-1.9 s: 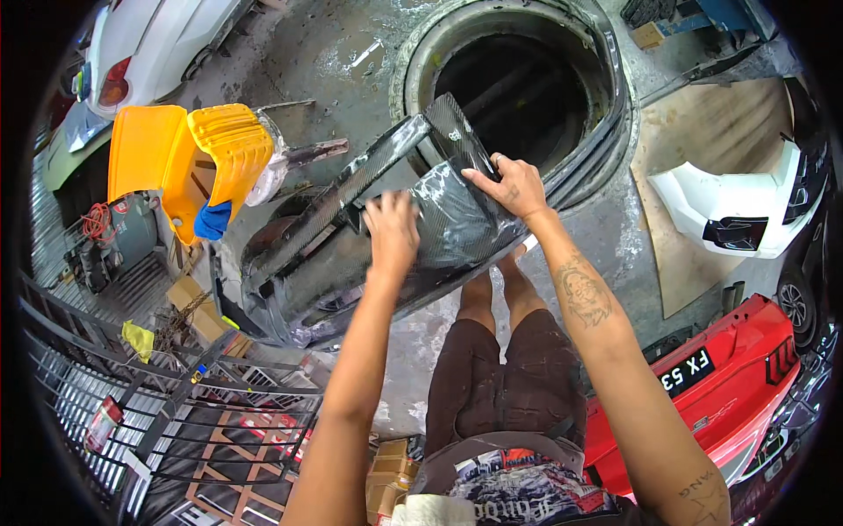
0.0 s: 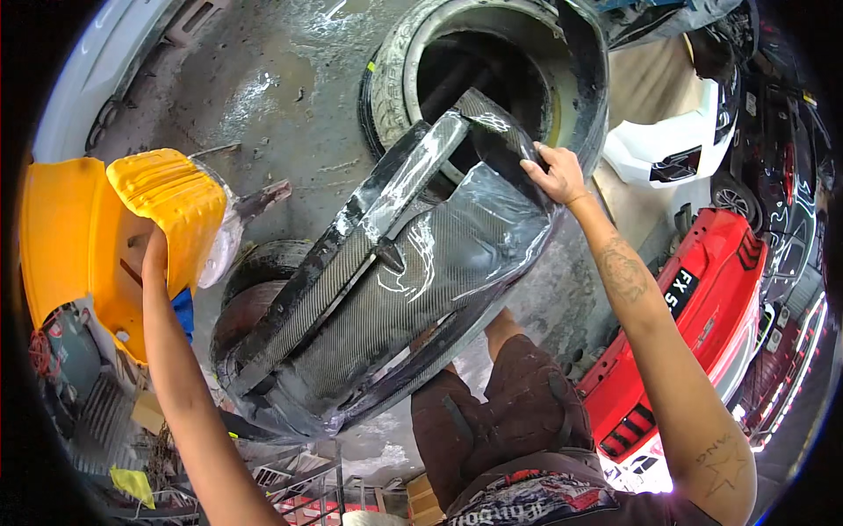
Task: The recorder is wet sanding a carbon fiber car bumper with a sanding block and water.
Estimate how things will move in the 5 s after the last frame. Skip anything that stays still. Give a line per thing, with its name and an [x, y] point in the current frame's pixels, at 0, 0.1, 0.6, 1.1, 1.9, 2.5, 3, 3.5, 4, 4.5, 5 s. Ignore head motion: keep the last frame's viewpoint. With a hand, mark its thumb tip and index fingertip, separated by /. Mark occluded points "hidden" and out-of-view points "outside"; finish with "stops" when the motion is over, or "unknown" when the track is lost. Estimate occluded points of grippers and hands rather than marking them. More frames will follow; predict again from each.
yellow sanding block wrapped in black sandpaper: hidden hidden [139, 246] [128, 255] [430, 284] [439, 258] [424, 321] [373, 375] [377, 310] [370, 297] [420, 332]
left hand: [142, 219]/[152, 218] [158, 211]/[170, 212] [129, 228]/[128, 230] [125, 235]/[126, 227] [423, 290]/[428, 262] [456, 254]/[454, 219] [449, 309]/[427, 311] [377, 369]/[378, 371] [384, 298]/[384, 286] [375, 285]/[373, 255] [434, 332]/[425, 285]
right hand: [505, 159]/[515, 140] [515, 157]/[526, 144] [507, 157]/[519, 137] [506, 159]/[518, 143] [461, 266]/[449, 247] [584, 246]/[580, 230] [768, 471]/[771, 463] unknown

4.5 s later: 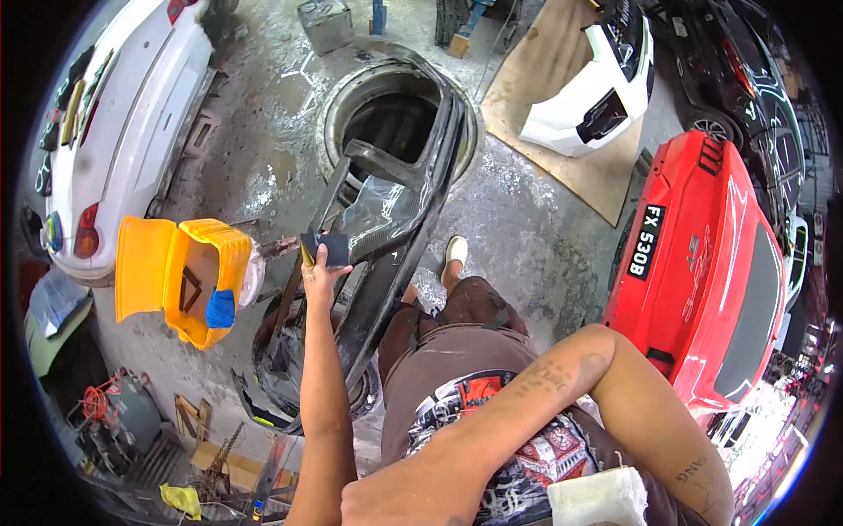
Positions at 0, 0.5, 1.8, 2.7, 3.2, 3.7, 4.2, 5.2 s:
yellow sanding block wrapped in black sandpaper: [325, 250] [337, 251] [556, 314] [564, 341] [560, 337] [561, 339] [550, 355] [548, 358]
left hand: [323, 240]/[326, 230] [336, 245]/[340, 232] [555, 307]/[539, 302] [567, 314]/[569, 318] [568, 317]/[565, 315] [557, 327]/[552, 318] [532, 346]/[537, 332] [531, 351]/[533, 342]
right hand: outside [413, 505]/[373, 485] [576, 339]/[566, 329] [590, 366]/[583, 356] [586, 361]/[580, 351] [584, 367]/[582, 354] [576, 378]/[572, 371] [560, 386]/[566, 377]

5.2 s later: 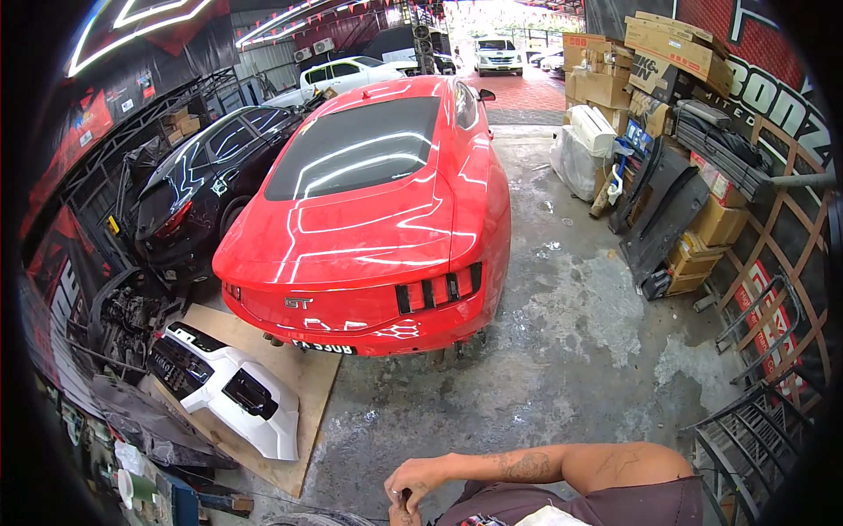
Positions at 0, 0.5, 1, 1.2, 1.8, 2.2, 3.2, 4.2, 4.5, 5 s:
yellow sanding block wrapped in black sandpaper: [403, 500] [406, 503] [398, 492] [399, 493] [404, 491] [413, 488] [398, 488] [391, 498] [386, 511] outside
left hand: [417, 497]/[413, 491] [415, 495]/[407, 488] [403, 491]/[394, 490] [403, 490]/[393, 487] [404, 487]/[393, 484] [394, 486]/[384, 482] [377, 492]/[368, 488] [390, 512]/[371, 488] [372, 516]/[375, 505] outside
right hand: [409, 505]/[400, 498] [401, 502]/[399, 497] [400, 484]/[391, 475] [396, 482]/[394, 478] [401, 483]/[397, 480] [405, 476]/[398, 473] [405, 478]/[399, 474] [402, 481]/[395, 479] [389, 498]/[384, 498] outside

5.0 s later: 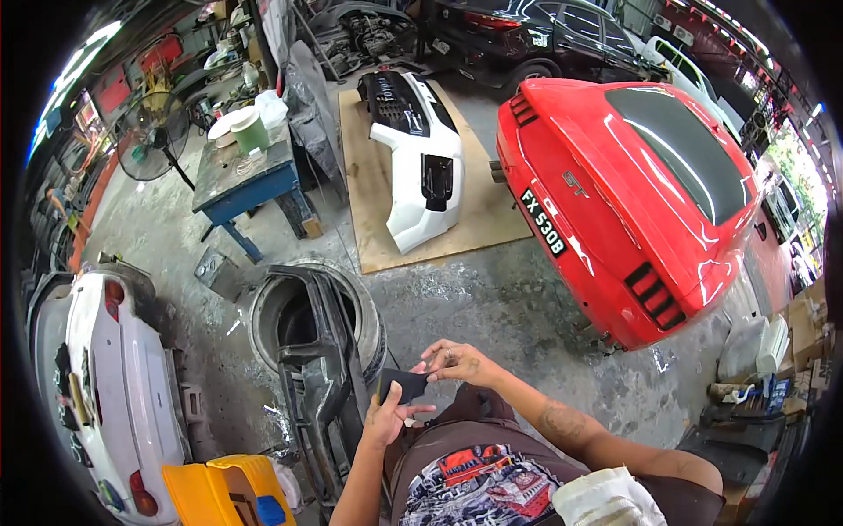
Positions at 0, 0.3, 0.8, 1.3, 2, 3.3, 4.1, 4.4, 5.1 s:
yellow sanding block wrapped in black sandpaper: [402, 387] [345, 388] [306, 411] [236, 504] [251, 500] [332, 374] [350, 373] [345, 360] [331, 347]
left hand: [396, 378]/[416, 368] [334, 384]/[349, 370] [294, 423]/[296, 411] [233, 504]/[230, 502] [243, 495]/[244, 491] [331, 363]/[321, 369] [349, 366]/[336, 365] [339, 352]/[328, 360] [320, 340]/[319, 357]
right hand: [432, 374]/[435, 371] [372, 368]/[373, 365] [301, 358]/[309, 365] [316, 393]/[320, 391] [323, 423]/[316, 413] [326, 340]/[340, 331] [358, 338]/[345, 336] stops

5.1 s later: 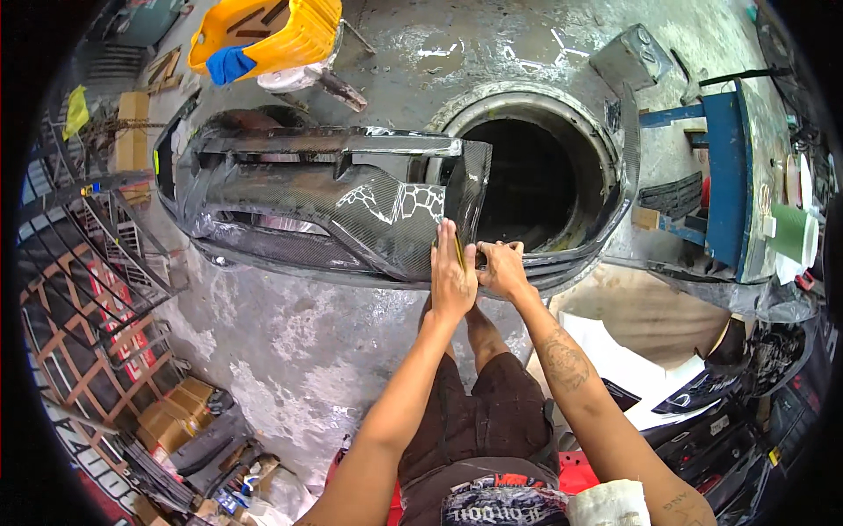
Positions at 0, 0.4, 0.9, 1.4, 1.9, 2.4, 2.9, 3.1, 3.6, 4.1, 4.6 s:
yellow sanding block wrapped in black sandpaper: [454, 246] [457, 229] [463, 197] [462, 201] [465, 203] [457, 203] [464, 227] [443, 199] [420, 201] [426, 243] [414, 221]
left hand: [471, 234]/[447, 212] [472, 218]/[451, 195] [477, 192]/[454, 170] [478, 195]/[456, 172] [478, 195]/[455, 175] [471, 204]/[447, 188] [473, 215]/[450, 197] [464, 197]/[444, 184] [430, 202]/[424, 185] [437, 241]/[436, 214] [430, 231]/[430, 208]

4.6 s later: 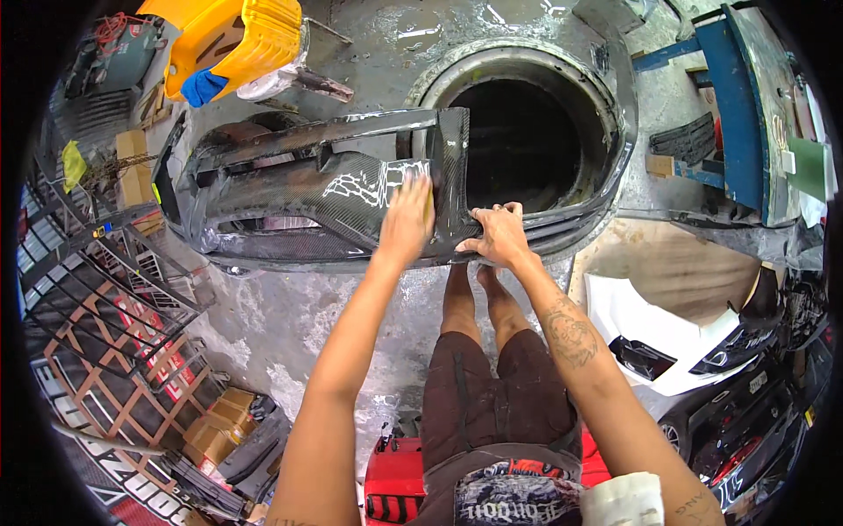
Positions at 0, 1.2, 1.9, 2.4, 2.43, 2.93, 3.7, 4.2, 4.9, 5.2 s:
yellow sanding block wrapped in black sandpaper: [415, 197] [412, 181] [416, 191] [412, 187] [409, 191] [449, 210] [460, 205] [429, 150] [445, 143] [452, 142]
left hand: [433, 206]/[430, 182] [425, 181]/[419, 157] [424, 182]/[418, 161] [424, 196]/[425, 169] [424, 200]/[425, 174] [459, 205]/[435, 181] [469, 187]/[450, 170] [439, 153]/[433, 151] [465, 147]/[444, 133] [466, 138]/[446, 125]
right hand: [461, 250]/[478, 218] [461, 248]/[475, 217] [460, 251]/[473, 223] [458, 246]/[473, 218] [458, 246]/[472, 218] [467, 240]/[477, 208] [479, 239]/[492, 213] [462, 248]/[478, 220] [472, 243]/[485, 217] [473, 241]/[485, 223]

